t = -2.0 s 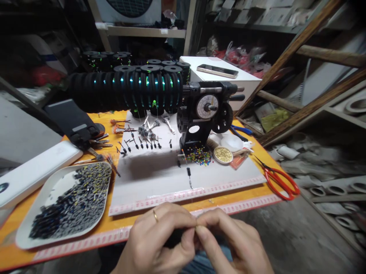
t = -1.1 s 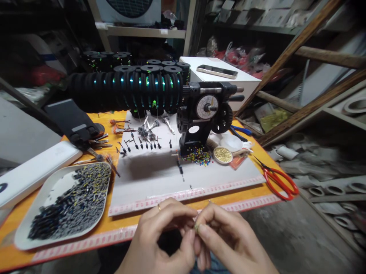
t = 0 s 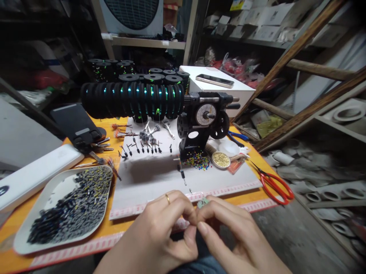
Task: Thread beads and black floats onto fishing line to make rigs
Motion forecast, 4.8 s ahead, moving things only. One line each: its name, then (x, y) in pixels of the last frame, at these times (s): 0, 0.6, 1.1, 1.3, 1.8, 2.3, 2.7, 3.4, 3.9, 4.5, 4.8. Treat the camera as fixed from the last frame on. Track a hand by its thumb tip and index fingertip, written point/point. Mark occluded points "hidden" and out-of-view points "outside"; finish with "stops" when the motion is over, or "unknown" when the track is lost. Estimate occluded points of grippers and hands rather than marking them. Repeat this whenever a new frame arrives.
fishing line rig with black float: (183, 174) (177, 179) (176, 176) (179, 173) (180, 173) (167, 178) (160, 184) (186, 164) (185, 169) (178, 164) (189, 164)
left hand: (206, 222)/(218, 229) (202, 233)/(212, 233) (205, 226)/(211, 227) (207, 232)/(214, 230) (207, 191)/(219, 191) (203, 187)/(209, 197) (198, 192)/(203, 203) (223, 220)/(221, 211) (198, 221)/(208, 237) (182, 201)/(187, 204) (182, 200)/(187, 204)
right hand: (225, 221)/(220, 233) (224, 227)/(214, 235) (229, 220)/(219, 232) (228, 221)/(224, 232) (222, 226)/(228, 231) (220, 224)/(228, 228) (225, 227)/(232, 233) (227, 222)/(225, 232) (223, 216)/(215, 225) (217, 197)/(212, 204) (217, 198)/(213, 203)

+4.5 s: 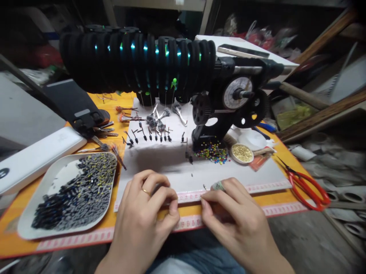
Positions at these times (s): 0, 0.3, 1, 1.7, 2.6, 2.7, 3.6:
fishing line rig with black float: (187, 155) (199, 155) (186, 162) (208, 163) (193, 167) (183, 165) (166, 174)
red-handled scissors: (301, 185) (301, 185) (301, 185) (301, 185) (298, 183) (308, 191) outside
left hand: (191, 195)/(197, 200) (190, 194)/(197, 200) (193, 194)/(198, 198) (247, 217)/(254, 231) (224, 201)/(231, 216) (227, 203)/(234, 218) (224, 217)/(231, 233)
right hand: (233, 195)/(226, 203) (231, 196)/(228, 202) (235, 193)/(231, 199) (240, 240)/(236, 241) (334, 187)/(333, 170) (334, 199)/(344, 173) outside/(211, 273)

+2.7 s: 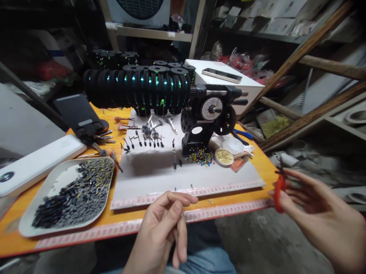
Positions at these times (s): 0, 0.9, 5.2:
fishing line rig with black float: (175, 165) (161, 172) (166, 188)
red-handled scissors: (280, 186) (202, 257) (257, 182)
left hand: (210, 194)/(216, 206) (207, 203)/(213, 217) (165, 231)/(167, 232)
right hand: (299, 192)/(305, 170) outside/(197, 254) (178, 242)/(182, 263)

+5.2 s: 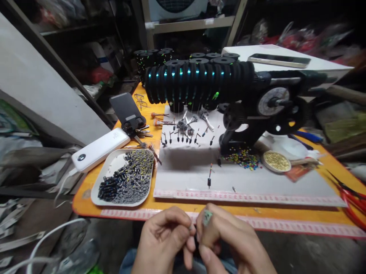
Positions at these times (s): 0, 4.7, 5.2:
fishing line rig with black float: (209, 182) hidden (212, 168)

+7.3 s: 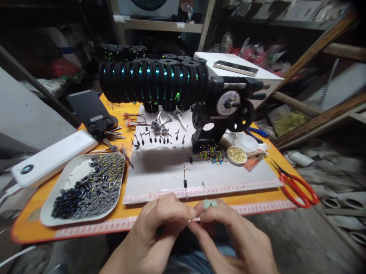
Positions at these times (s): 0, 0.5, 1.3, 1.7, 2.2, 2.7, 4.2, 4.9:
fishing line rig with black float: (185, 183) (185, 188) (181, 189) (168, 191) (170, 185) (177, 186) (172, 186) (175, 190)
left hand: (200, 221)/(216, 219) (199, 220)/(207, 218) (207, 205)/(222, 213) (194, 210)/(205, 221) (198, 198)/(206, 205) (207, 200)/(216, 207) (207, 203)/(212, 209) (202, 205)/(201, 202)
right hand: (225, 225)/(224, 226) (229, 222)/(228, 232) (229, 210)/(237, 203) (234, 215)/(219, 211) (233, 206)/(230, 212) (221, 210)/(219, 210) (217, 203)/(213, 215) (220, 204)/(213, 210)

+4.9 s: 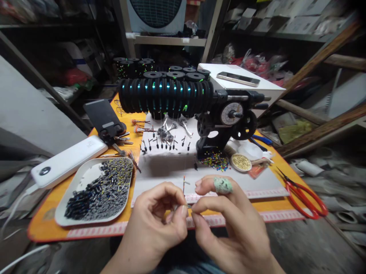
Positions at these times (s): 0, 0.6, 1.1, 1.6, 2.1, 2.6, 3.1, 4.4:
fishing line rig with black float: (184, 193) (181, 192) (184, 188) (182, 189) (186, 191) (187, 189) (191, 178) (197, 179)
left hand: (209, 209)/(208, 206) (208, 208)/(211, 216) (210, 206)/(218, 207) (211, 209)/(214, 216) (215, 213)/(218, 219) (213, 207)/(214, 209) (205, 204)/(219, 201) (202, 198)/(208, 198)
right hand: (227, 208)/(220, 213) (227, 203)/(226, 207) (226, 207)/(225, 211) (221, 209)/(219, 214) (215, 210)/(214, 214) (232, 210)/(220, 209) (229, 202)/(226, 205) (230, 197)/(225, 196)

